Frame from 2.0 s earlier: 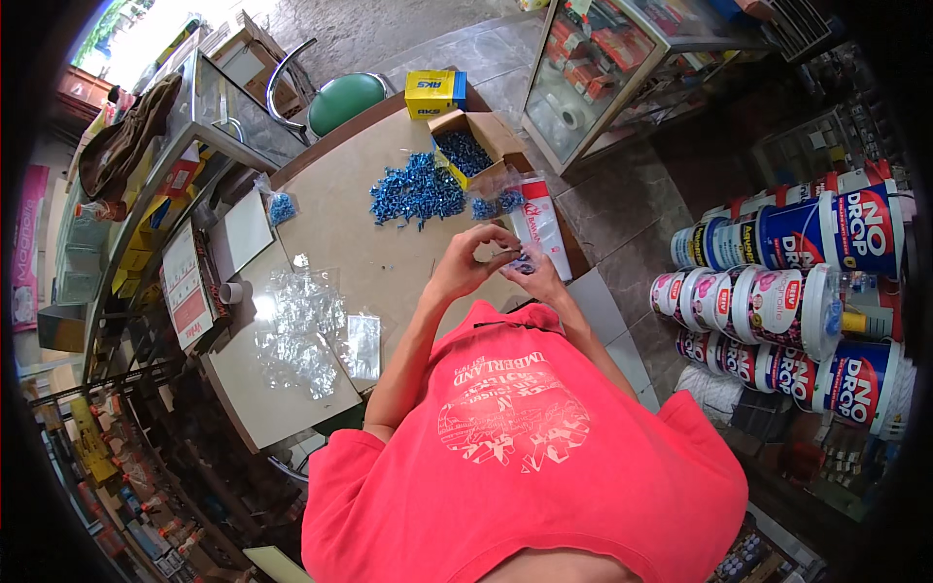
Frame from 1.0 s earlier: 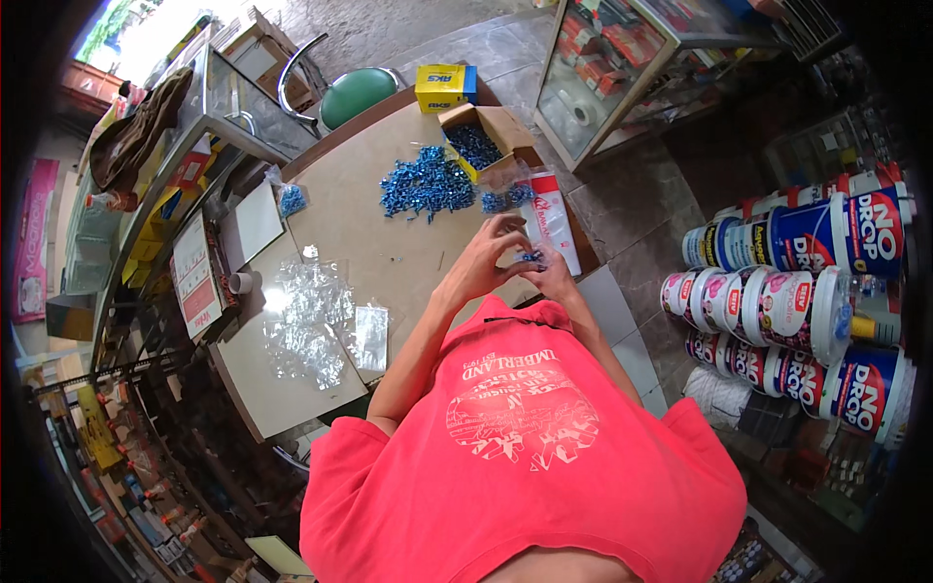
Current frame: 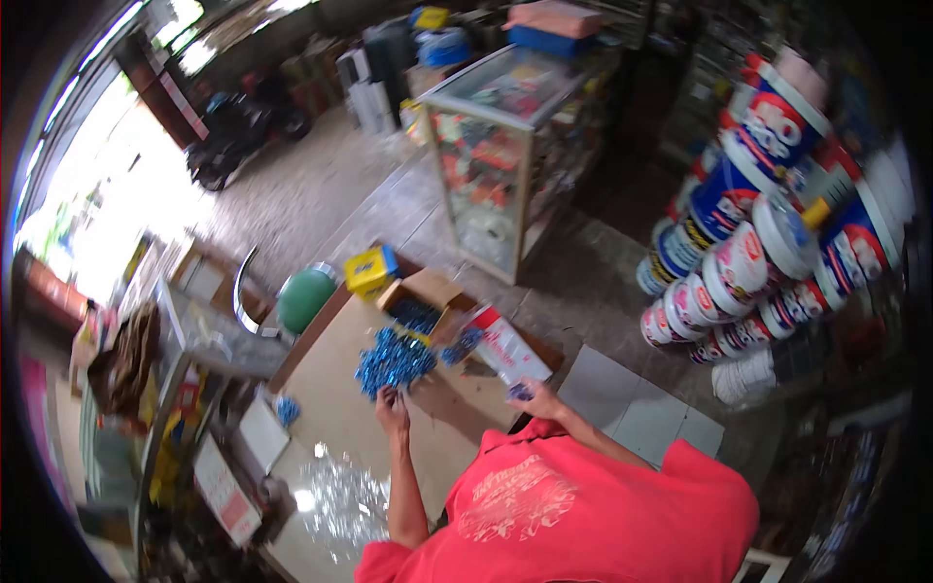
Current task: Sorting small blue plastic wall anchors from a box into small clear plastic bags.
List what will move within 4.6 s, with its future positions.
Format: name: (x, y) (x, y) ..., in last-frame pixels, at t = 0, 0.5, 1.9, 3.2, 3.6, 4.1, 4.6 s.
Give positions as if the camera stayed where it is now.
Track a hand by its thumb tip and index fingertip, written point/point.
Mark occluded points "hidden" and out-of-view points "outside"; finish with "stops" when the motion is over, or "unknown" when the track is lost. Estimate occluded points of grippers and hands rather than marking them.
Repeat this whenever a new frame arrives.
small clear plastic bag of blue anchors: (519, 392) (494, 394) (504, 377) (501, 381) (504, 381) (502, 382) (495, 379)
left hand: (401, 391)/(394, 385) (485, 398)/(482, 386) (414, 390)/(409, 385) (487, 383)/(486, 373) (491, 388)/(490, 379) (487, 389)/(486, 377) (474, 378)/(468, 367)
right hand: (509, 402)/(513, 389) (483, 408)/(484, 392) (494, 393)/(496, 379) (492, 400)/(491, 382) (492, 398)/(493, 383) (492, 400)/(494, 388) (490, 393)/(488, 378)

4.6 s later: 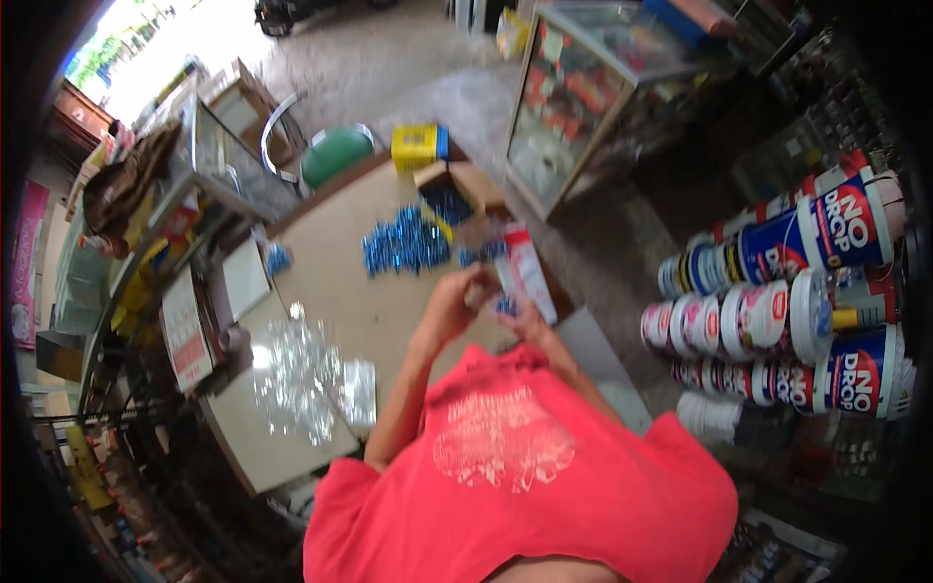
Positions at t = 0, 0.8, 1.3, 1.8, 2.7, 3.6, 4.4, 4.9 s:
small clear plastic bag of blue anchors: (504, 306) (510, 315) (510, 318) (532, 326) (508, 314) (517, 321) (531, 329) (529, 325)
left hand: (494, 297)/(493, 284) (504, 316)/(503, 300) (496, 307)/(488, 275) (424, 280)/(407, 272) (497, 304)/(498, 284) (500, 302)/(494, 277) (403, 276)/(392, 266) (404, 277)/(392, 269)
right hand: (494, 318)/(497, 302) (492, 326)/(498, 313) (496, 328)/(500, 317) (516, 332)/(520, 323) (492, 324)/(499, 309) (503, 330)/(507, 317) (517, 336)/(521, 327) (516, 332)/(520, 322)

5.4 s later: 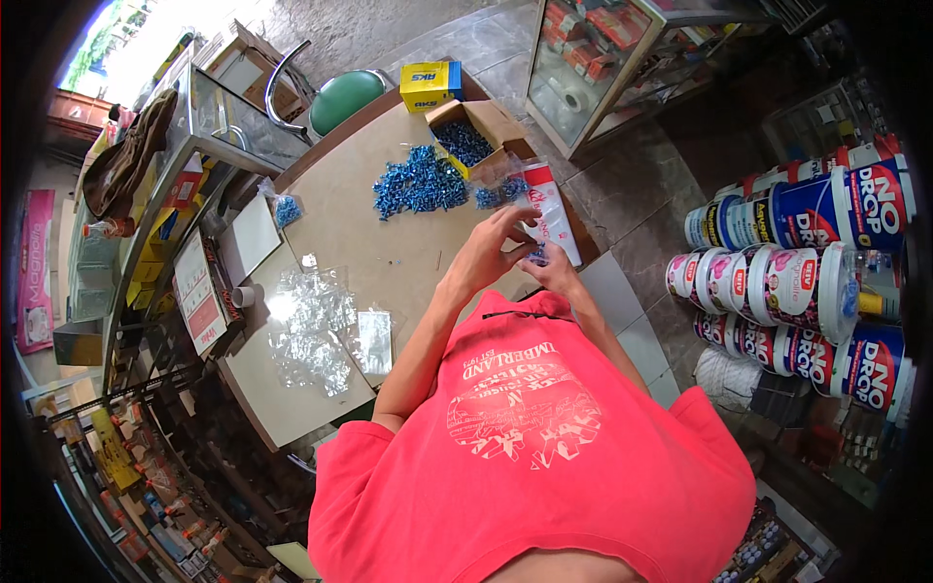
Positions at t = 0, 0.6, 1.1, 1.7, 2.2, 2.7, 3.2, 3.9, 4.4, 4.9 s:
small clear plastic bag of blue anchors: (536, 254) (544, 264) (566, 276) (573, 274) (543, 249) (546, 257) (568, 261) (554, 259) (551, 255) (548, 256)
left hand: (532, 248)/(535, 215) (508, 233)/(496, 203) (417, 215)/(409, 205) (416, 212)/(409, 203) (538, 245)/(535, 222) (537, 252)/(540, 229) (417, 210)/(405, 201) (401, 217)/(393, 206) (407, 228)/(396, 218) (481, 213)/(467, 197)
right hand: (516, 262)/(525, 246) (529, 272)/(534, 260) (554, 283)/(560, 272) (559, 280)/(564, 271) (525, 261)/(529, 248) (529, 266)/(531, 252) (554, 272)/(560, 257) (541, 267)/(547, 254) stops

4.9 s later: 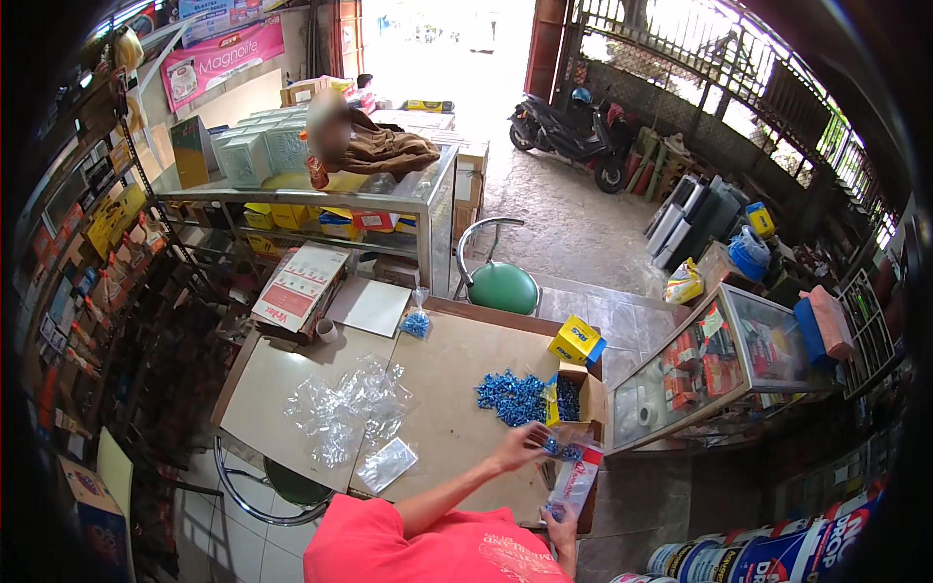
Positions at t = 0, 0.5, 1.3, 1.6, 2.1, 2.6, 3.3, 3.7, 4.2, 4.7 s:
left hand: (544, 452)/(545, 435) (562, 499)/(578, 486) (561, 509)/(579, 492) (526, 434)/(524, 420) (481, 417)/(488, 407) (481, 421)/(487, 412) (477, 435)/(484, 424) (555, 492)/(566, 477) (556, 506)/(571, 495) (555, 509)/(571, 499)

